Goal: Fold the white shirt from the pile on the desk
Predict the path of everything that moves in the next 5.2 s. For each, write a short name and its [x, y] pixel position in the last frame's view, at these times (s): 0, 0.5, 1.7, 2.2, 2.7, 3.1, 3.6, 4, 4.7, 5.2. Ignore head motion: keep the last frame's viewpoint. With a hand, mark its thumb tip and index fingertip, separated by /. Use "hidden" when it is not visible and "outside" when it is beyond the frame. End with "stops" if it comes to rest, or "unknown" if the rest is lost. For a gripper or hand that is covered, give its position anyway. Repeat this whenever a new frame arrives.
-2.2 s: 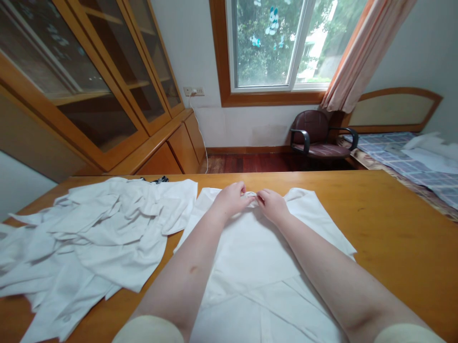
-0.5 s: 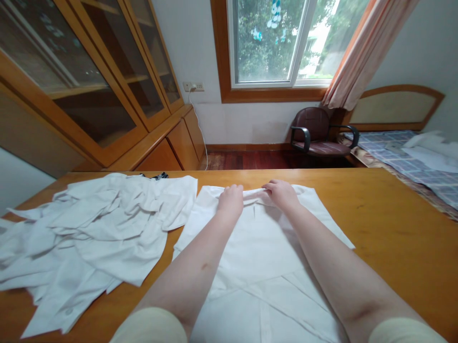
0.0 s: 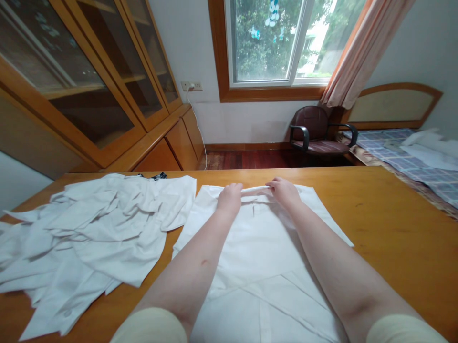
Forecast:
left hand: [238, 193]/[243, 191] [238, 192]/[241, 190] [235, 191]/[239, 189] [248, 195]/[250, 194] [234, 184]/[237, 182] [222, 192]/[222, 189] [215, 185]/[214, 187] [230, 186]/[231, 183] [234, 191]/[236, 184] [236, 191]/[237, 190]
right hand: [270, 186]/[266, 186] [272, 186]/[267, 185] [276, 187]/[276, 186] [263, 195]/[259, 193] [280, 183]/[275, 186] [280, 190]/[278, 189] [281, 185]/[281, 188] [279, 183]/[276, 187] [285, 182]/[278, 180] [246, 202]/[246, 181]

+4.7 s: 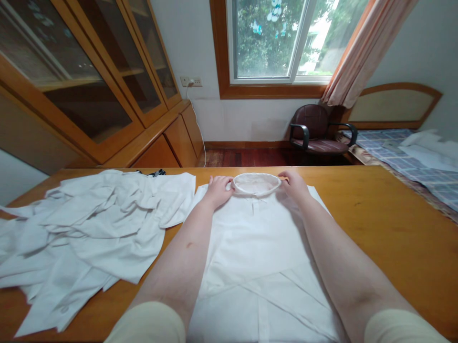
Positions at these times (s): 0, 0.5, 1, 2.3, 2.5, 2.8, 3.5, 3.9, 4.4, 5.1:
left hand: [233, 189]/[235, 182] [235, 189]/[237, 188] [233, 188]/[237, 188] [237, 194]/[239, 188] [240, 194]/[242, 187] [237, 186]/[239, 184] [231, 184]/[231, 185] [251, 194]/[250, 173] [261, 204]/[267, 199] [263, 208]/[263, 210]
right hand: [284, 181]/[277, 178] [245, 199]/[245, 179] [247, 196]/[251, 197] [248, 195]/[245, 186] [250, 192]/[248, 181] [265, 180]/[264, 171] [273, 188]/[274, 182] [272, 193]/[266, 182] [281, 197]/[276, 196] [280, 210]/[273, 211]

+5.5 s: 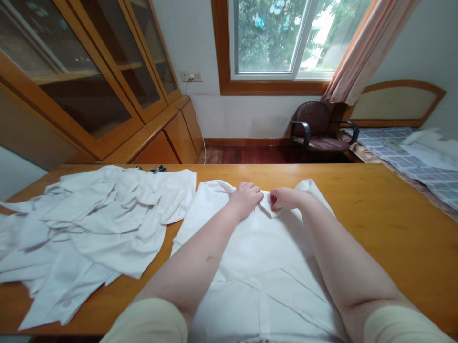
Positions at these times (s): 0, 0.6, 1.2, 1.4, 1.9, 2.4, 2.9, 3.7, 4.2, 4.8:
left hand: [260, 200]/[259, 201] [253, 202]/[256, 201] [252, 210]/[249, 207] [253, 198]/[248, 202] [245, 196]/[245, 197] [233, 187]/[240, 189] [229, 189]/[231, 187] [237, 191]/[235, 180] [242, 190]/[243, 190] [241, 191]/[243, 190]
right hand: [278, 209]/[274, 208] [283, 211]/[277, 212] [271, 210]/[270, 208] [266, 206]/[270, 208] [269, 206]/[270, 206] [278, 204]/[273, 200] [283, 202]/[279, 201] [274, 186]/[275, 184] [271, 187]/[277, 175] [265, 192]/[270, 180]

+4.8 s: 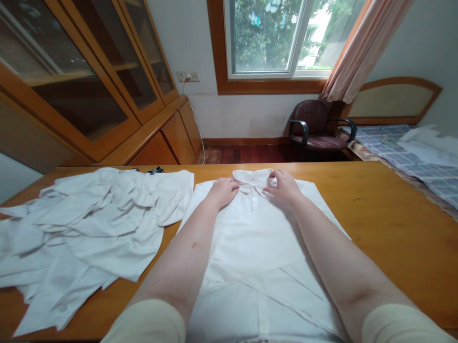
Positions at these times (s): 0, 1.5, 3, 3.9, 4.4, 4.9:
left hand: [239, 191]/[241, 189] [235, 184]/[229, 173] [240, 190]/[243, 176] [238, 188]/[242, 181] [242, 192]/[242, 178] [235, 177]/[238, 169]
right hand: [264, 191]/[268, 179] [273, 181]/[281, 171] [237, 176]/[240, 167] [258, 174]/[258, 168] [269, 180]/[271, 169] [272, 176]/[271, 167]

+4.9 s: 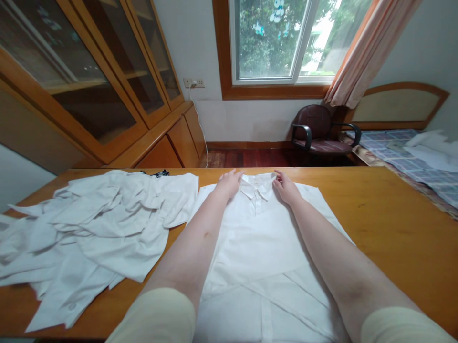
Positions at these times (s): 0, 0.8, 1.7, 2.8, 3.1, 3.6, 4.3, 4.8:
white collared shirt: [260, 261] [260, 260] [260, 261] [258, 252] [258, 249] [259, 245] [259, 254] [264, 260]
left hand: [239, 181]/[242, 173] [241, 181]/[240, 173] [243, 183]/[237, 185] [243, 177]/[236, 177] [243, 176]/[235, 176] [244, 174]/[241, 168] [269, 235]/[271, 214] [266, 214]/[266, 199]
right hand: [275, 181]/[274, 172] [277, 179]/[278, 180] [273, 184]/[279, 188] [268, 176]/[275, 179] [268, 175]/[274, 176] [268, 174]/[273, 176] [275, 170]/[274, 172] [283, 191]/[286, 197]

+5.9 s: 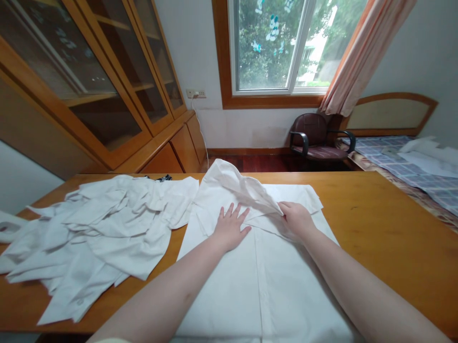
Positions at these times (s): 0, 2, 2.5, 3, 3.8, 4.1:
white collared shirt: [259, 259] [263, 266] [262, 267] [262, 267] [263, 268] [267, 260]
right hand: [284, 214]/[273, 209] [320, 202]/[313, 198] [318, 208]/[316, 216] [321, 202]/[320, 204] [318, 208]/[317, 214] [318, 200]/[318, 205]

